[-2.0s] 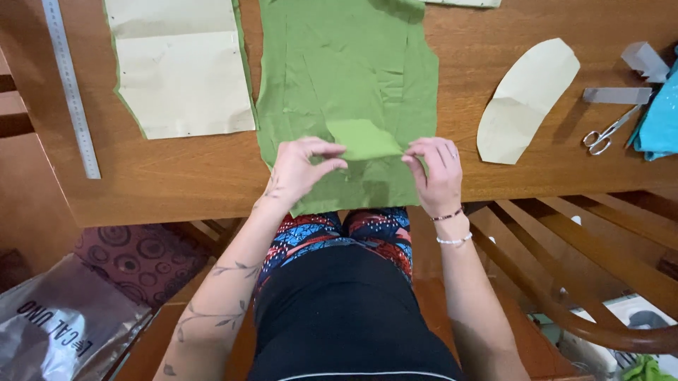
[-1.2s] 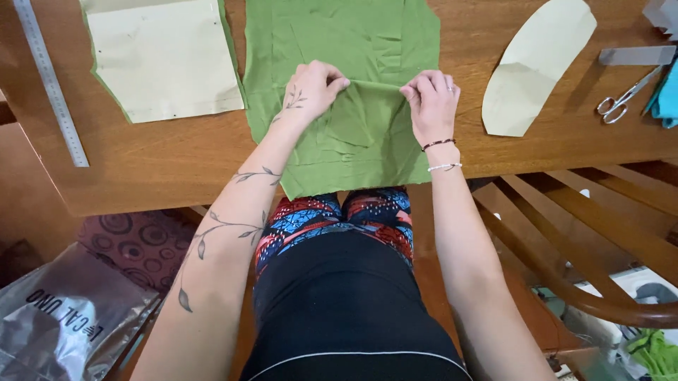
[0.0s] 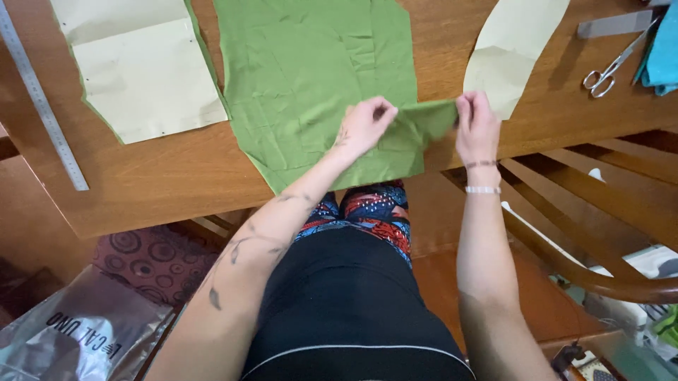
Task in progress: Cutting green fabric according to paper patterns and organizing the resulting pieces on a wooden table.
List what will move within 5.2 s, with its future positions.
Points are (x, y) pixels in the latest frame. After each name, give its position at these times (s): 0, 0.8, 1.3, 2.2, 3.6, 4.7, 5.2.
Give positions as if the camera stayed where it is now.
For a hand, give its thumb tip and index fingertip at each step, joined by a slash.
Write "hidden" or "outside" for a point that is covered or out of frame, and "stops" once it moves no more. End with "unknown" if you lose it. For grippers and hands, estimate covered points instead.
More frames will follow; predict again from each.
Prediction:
small green fabric piece: (426, 122) (413, 114) stops
small green fabric piece: (316, 76) (317, 93) (313, 80) (328, 138) (325, 117) (324, 137) (301, 137)
left hand: (394, 110)/(393, 114) (296, 91)/(290, 88) (298, 94)/(294, 87) (294, 159)/(303, 153) (191, 162)/(203, 168) (355, 136)/(351, 129) (291, 121)/(278, 129)
right hand: (458, 97)/(456, 104) (345, 76)/(356, 58) (353, 77)/(351, 69) (368, 150)/(366, 150) (462, 154)/(466, 155) (345, 154)/(372, 114) (310, 169)/(306, 168)

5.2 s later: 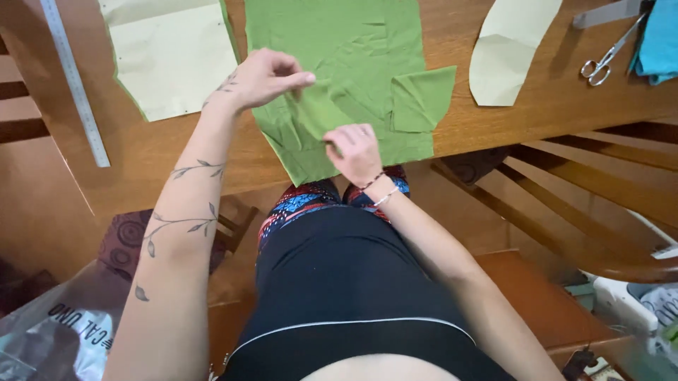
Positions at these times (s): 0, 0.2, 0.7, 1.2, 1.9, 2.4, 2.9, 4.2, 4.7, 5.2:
small green fabric piece: (321, 109) (303, 113) (298, 112) (298, 112) (298, 112) (298, 112) (298, 112) (299, 106) (302, 108) (314, 63)
left hand: (315, 84)/(303, 95) (286, 111)/(276, 104) (226, 119)/(210, 108) (222, 161)/(164, 153) (222, 161)/(165, 153) (230, 153)/(194, 138) (314, 145)/(306, 137) (311, 134)/(308, 135) (296, 72)/(298, 78) (317, 31)/(321, 35)
right hand: (328, 143)/(325, 141) (302, 171)/(299, 169) (402, 142)/(402, 139) (459, 134)/(500, 118) (459, 134)/(501, 118) (459, 134)/(498, 116) (391, 137)/(395, 129) (363, 142)/(361, 140) (355, 144)/(352, 142) (376, 159)/(375, 154)

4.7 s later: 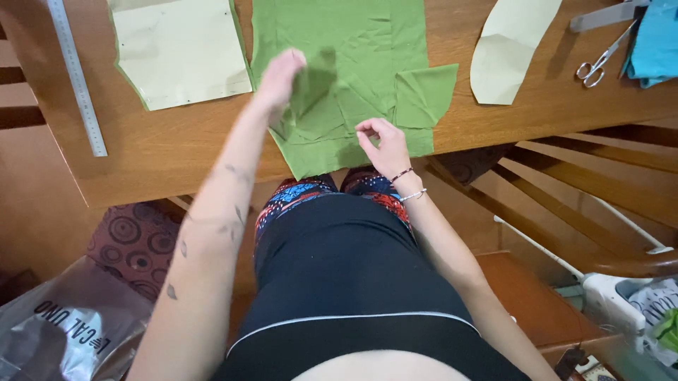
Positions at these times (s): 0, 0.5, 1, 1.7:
small green fabric piece: (307, 97) (322, 50) (341, 71) (341, 71)
left hand: (303, 59)/(305, 65) (330, 14)/(333, 19) (360, 166)/(360, 157) (364, 174)/(364, 167)
right hand: (360, 133)/(357, 132) (379, 150)/(378, 145) (410, 136)/(411, 129) (412, 119)/(412, 119)

